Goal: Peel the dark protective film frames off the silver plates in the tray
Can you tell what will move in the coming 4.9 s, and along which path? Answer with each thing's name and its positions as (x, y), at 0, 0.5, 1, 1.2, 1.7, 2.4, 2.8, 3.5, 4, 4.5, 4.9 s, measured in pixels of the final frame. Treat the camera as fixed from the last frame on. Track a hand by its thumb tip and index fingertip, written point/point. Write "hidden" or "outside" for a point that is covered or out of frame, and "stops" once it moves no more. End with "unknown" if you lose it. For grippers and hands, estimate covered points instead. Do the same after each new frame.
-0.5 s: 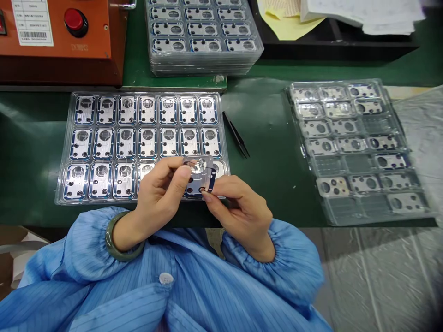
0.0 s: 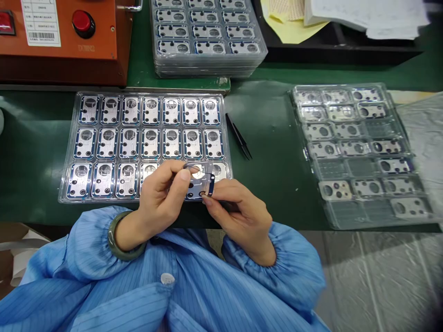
silver plate with dark film frame: (197, 183) (191, 183) (192, 182) (190, 182) (191, 185) (196, 199) (196, 205) (203, 203) (214, 202) (223, 200) (223, 201)
left hand: (187, 173)/(197, 174) (179, 167)/(186, 175) (182, 166)/(187, 174) (179, 164)/(186, 173) (181, 169)/(188, 176) (188, 177)/(189, 193) (191, 181)/(187, 199) (198, 184)/(198, 190) (201, 191)/(196, 199) (203, 202)/(198, 206) (204, 202)/(199, 207)
right hand: (206, 197)/(209, 200) (209, 202)/(201, 200) (208, 205)/(204, 190) (224, 198)/(223, 176) (201, 196)/(204, 204) (208, 182)/(202, 196) (204, 180)/(199, 196) (201, 196)/(205, 202) (210, 195)/(208, 194) (213, 195)/(213, 196) (212, 194)/(212, 196)

